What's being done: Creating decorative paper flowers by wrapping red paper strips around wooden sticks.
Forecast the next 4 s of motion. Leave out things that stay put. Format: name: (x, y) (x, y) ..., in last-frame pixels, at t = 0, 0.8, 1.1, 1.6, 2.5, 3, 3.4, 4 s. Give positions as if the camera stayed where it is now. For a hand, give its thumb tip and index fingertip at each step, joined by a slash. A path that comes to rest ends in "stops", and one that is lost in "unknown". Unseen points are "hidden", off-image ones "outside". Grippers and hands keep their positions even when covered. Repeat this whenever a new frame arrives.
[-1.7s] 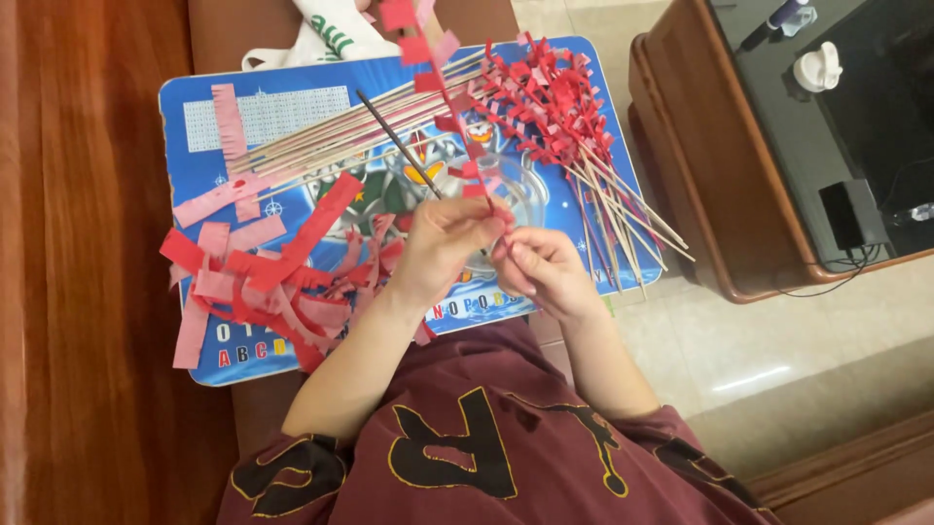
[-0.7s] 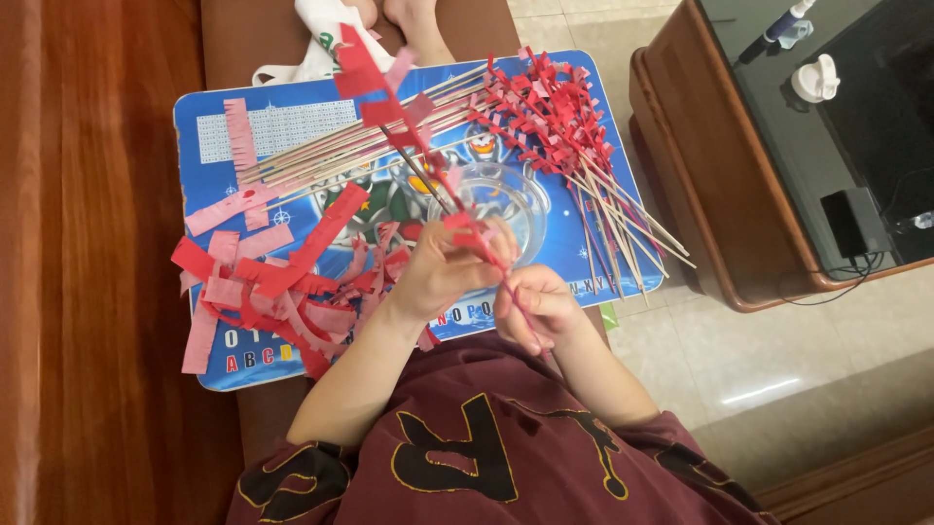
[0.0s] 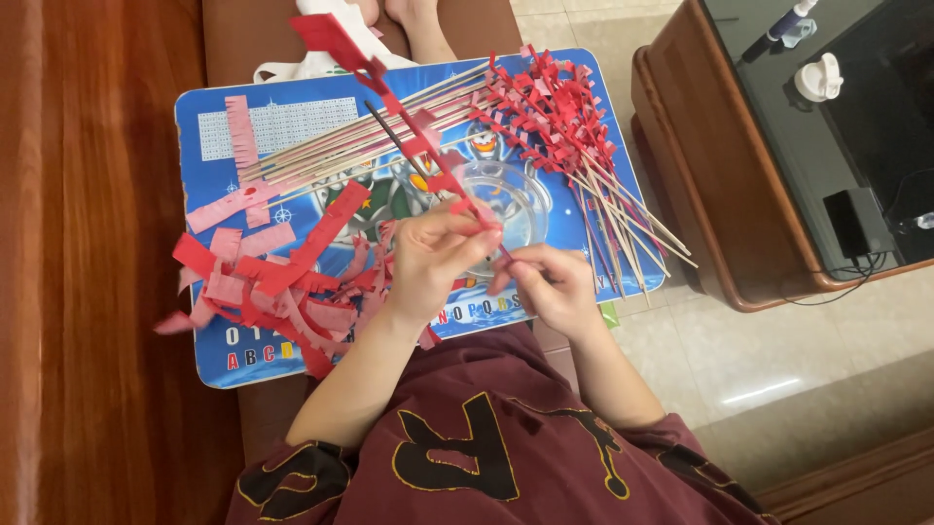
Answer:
stick wrapped in red paper fringe: (445, 171) (609, 128) (617, 125) (630, 120) (629, 126) (618, 125) (624, 122) (580, 148)
left hand: (489, 240)/(493, 232) (423, 184)/(448, 170) (427, 185)/(452, 172) (430, 183)/(454, 170) (439, 186)/(463, 177) (438, 190)/(462, 180) (443, 190)/(468, 182) (445, 189)/(472, 182)
right hand: (516, 262)/(506, 264) (634, 175)/(638, 173) (633, 177)/(636, 178) (649, 173)/(652, 173) (647, 179)/(652, 179) (625, 176)/(632, 175) (628, 177)/(634, 172) (625, 184)/(625, 180)

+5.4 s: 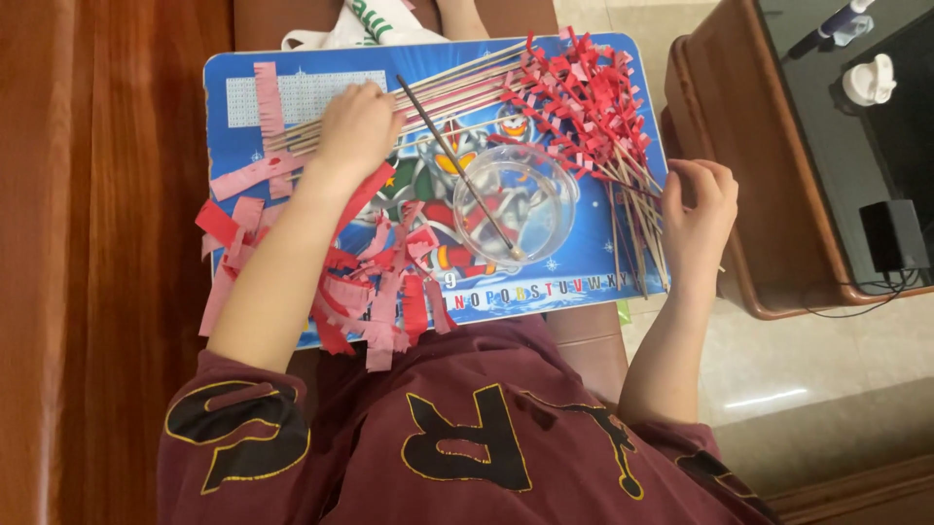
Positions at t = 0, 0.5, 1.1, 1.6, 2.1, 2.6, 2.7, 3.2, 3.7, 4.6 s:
pink-dyed wooden stick: hidden hidden (399, 93) (368, 54) (639, 212) (673, 187) (668, 189) (656, 222) (680, 252) (610, 226)
red fringed paper strip: (360, 197) (360, 197) (360, 197) (360, 197) (360, 197) (360, 197) (312, 197) (335, 176) (347, 99) (275, 189)
left hand: (399, 118)/(389, 110) (385, 128)/(386, 124) (369, 107)/(371, 96) (285, 75)/(289, 74) (501, 206)/(513, 187) (326, 177)/(319, 165) (352, 189)/(345, 177) (356, 183)/(366, 150) (341, 112)/(338, 93) (341, 84)/(341, 61)
right hand: (670, 176)/(670, 165) (671, 176)/(670, 166) (665, 171)/(663, 160) (663, 177)/(666, 165) (589, 220)/(592, 179) (681, 175)/(667, 181) (661, 170)/(646, 180) (557, 184)/(551, 180) (584, 201)/(572, 189) (602, 200)/(580, 165)

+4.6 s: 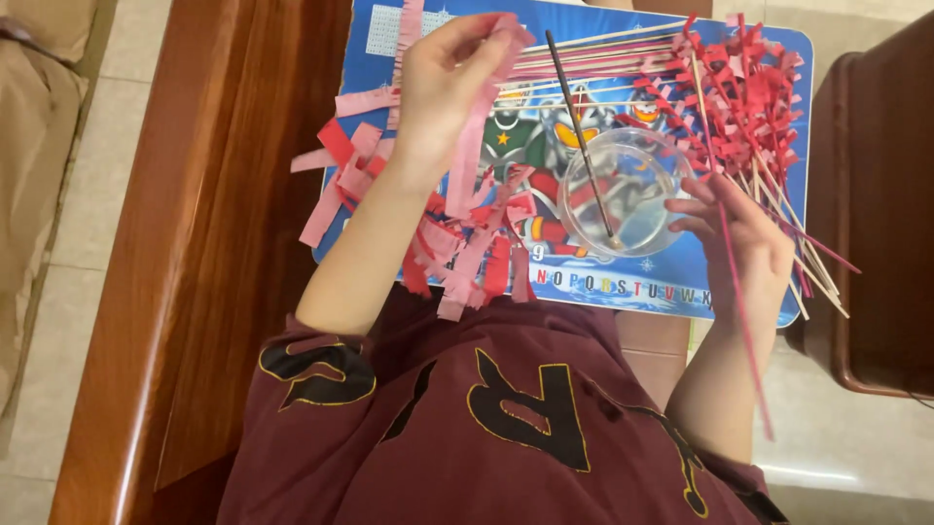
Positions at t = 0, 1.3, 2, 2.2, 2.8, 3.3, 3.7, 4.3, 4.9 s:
pink-dyed wooden stick: (730, 248) (649, 183) (655, 184) (657, 187) (660, 204) (652, 214) (646, 203) (653, 208) (651, 217)
red fringed paper strip: (476, 117) (668, 105) (681, 118) (687, 131) (689, 161) (688, 183) (670, 175) (671, 181) (683, 191)
left hand: (501, 41)/(505, 19) (627, 73)/(638, 46) (635, 89)/(650, 62) (635, 92)/(651, 64) (654, 106)/(677, 99) (644, 116)/(664, 107) (636, 101)/(653, 96) (636, 120)/(663, 81) (650, 124)/(675, 102)
right hand: (730, 219)/(714, 178) (644, 224)/(658, 185) (654, 230)/(666, 194) (657, 230)/(669, 197) (652, 239)/(659, 214) (652, 246)/(644, 218) (646, 237)/(639, 210) (655, 241)/(637, 213) (657, 237)/(643, 209)

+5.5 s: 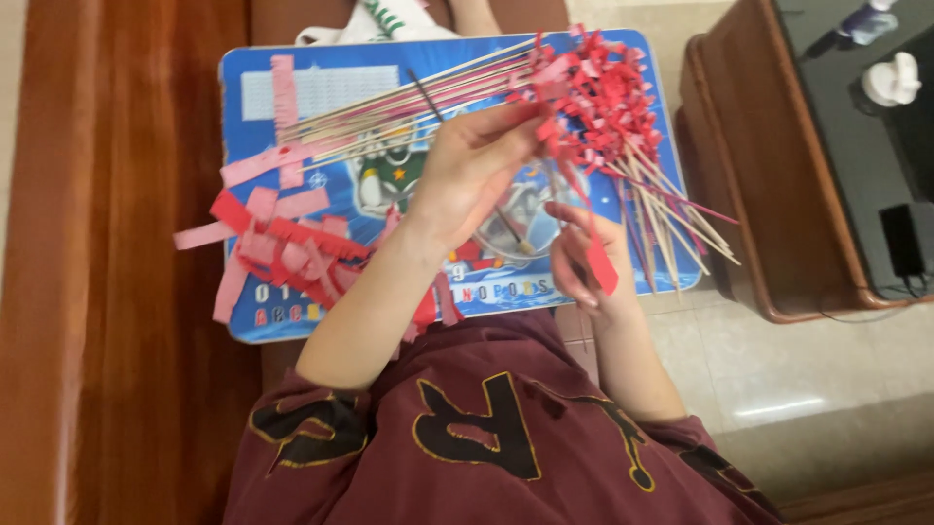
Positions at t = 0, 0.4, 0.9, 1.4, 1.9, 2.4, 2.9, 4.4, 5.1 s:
pink-dyed wooden stick: (562, 207) (547, 184) (538, 181) (539, 179) (540, 184) (530, 197) (521, 230) (540, 205) (556, 201)
red fringed paper strip: (574, 182) (549, 195) (539, 176) (503, 176) (505, 189) (504, 194) (506, 215) (547, 191) (557, 179)
left hand: (526, 130)/(547, 105) (525, 137)/(547, 111) (502, 122)/(513, 93) (496, 113)/(501, 90) (494, 117)/(497, 94) (490, 118)/(504, 100) (470, 133)/(501, 123) (510, 144)/(529, 122) (532, 161)/(559, 151)
right hand: (572, 231)/(547, 208) (565, 227)/(536, 217) (541, 223)/(533, 209) (550, 218)/(553, 198) (560, 220)/(560, 201) (551, 236)/(539, 226) (541, 255)/(529, 239) (559, 242)/(533, 245) (564, 248)/(545, 249)

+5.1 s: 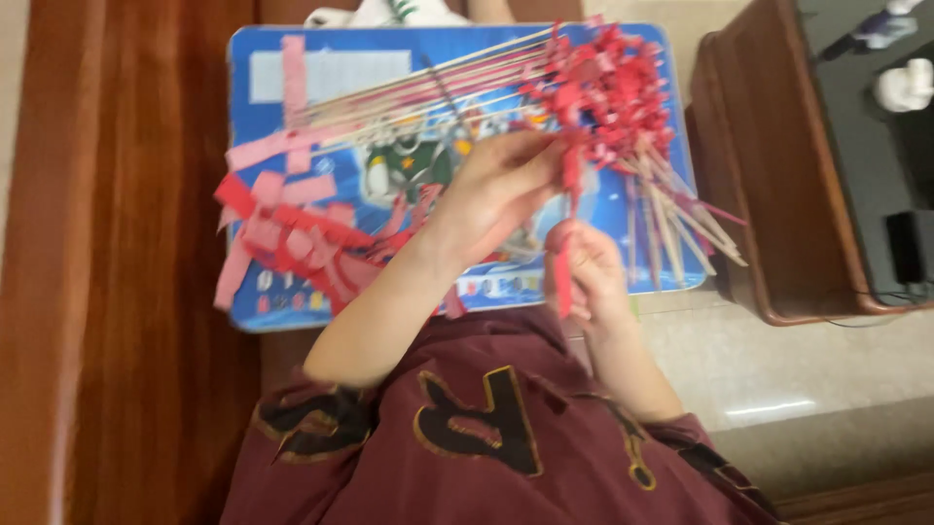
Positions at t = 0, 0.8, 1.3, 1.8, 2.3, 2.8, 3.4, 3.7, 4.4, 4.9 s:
pink-dyed wooden stick: (566, 197) (534, 184) (541, 182) (537, 167) (548, 161) (545, 157) (556, 159) (559, 159) (547, 160) (508, 150)
red fringed paper strip: (571, 175) (534, 148) (544, 143) (532, 118) (552, 108) (541, 103) (552, 104) (559, 111) (539, 109) (499, 100)
left hand: (547, 155)/(574, 146) (513, 133)/(531, 132) (528, 146)/(551, 147) (522, 135)/(542, 127) (534, 147)/(556, 139) (534, 141)/(540, 122) (546, 151)/(558, 135) (550, 159)/(570, 146) (533, 153)/(551, 143) (496, 136)/(509, 124)
right hand: (570, 244)/(552, 245) (544, 240)/(524, 228) (555, 239)/(526, 249) (549, 233)/(526, 224) (559, 229)/(526, 233) (554, 221)/(533, 208) (562, 213)/(540, 204) (570, 212)/(541, 214) (563, 204)/(526, 211) (547, 170)/(543, 143)

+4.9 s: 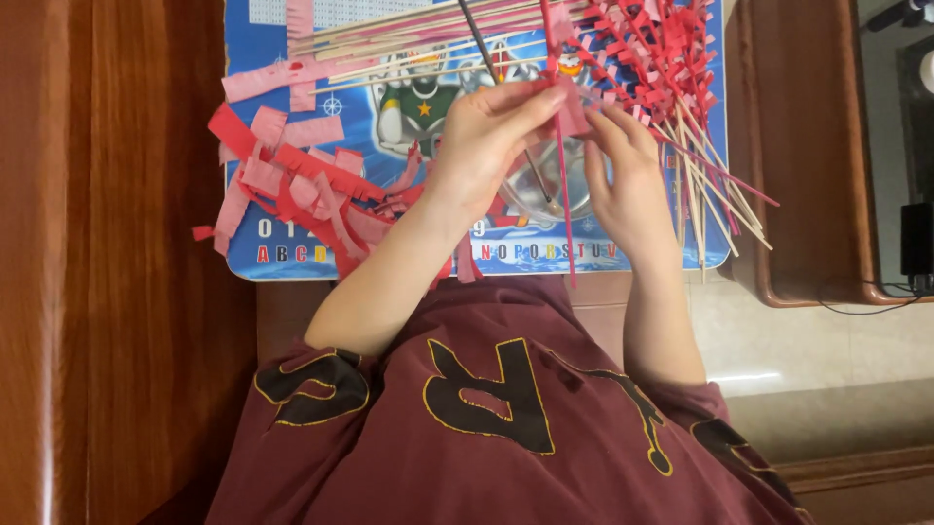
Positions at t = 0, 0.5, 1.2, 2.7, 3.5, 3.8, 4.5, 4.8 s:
pink-dyed wooden stick: (559, 117) (528, 114) (557, 124) (573, 125) (584, 103) (567, 103) (552, 107) (534, 119)
red fringed paper strip: (559, 58) (523, 59) (557, 70) (561, 80) (575, 38) (559, 37) (532, 44) (513, 50)
left hand: (550, 99)/(565, 87) (513, 79)/(526, 67) (550, 105)/(558, 99) (564, 132)/(588, 116) (583, 178)/(601, 185) (576, 149)/(591, 146) (567, 161)/(575, 151) (564, 176)/(580, 174)
right hand: (595, 144)/(595, 114) (595, 139)/(588, 108) (619, 146)/(581, 120) (595, 177)/(578, 160) (596, 222)/(565, 226) (582, 209)/(558, 205) (574, 218)/(569, 201) (586, 222)/(567, 226)

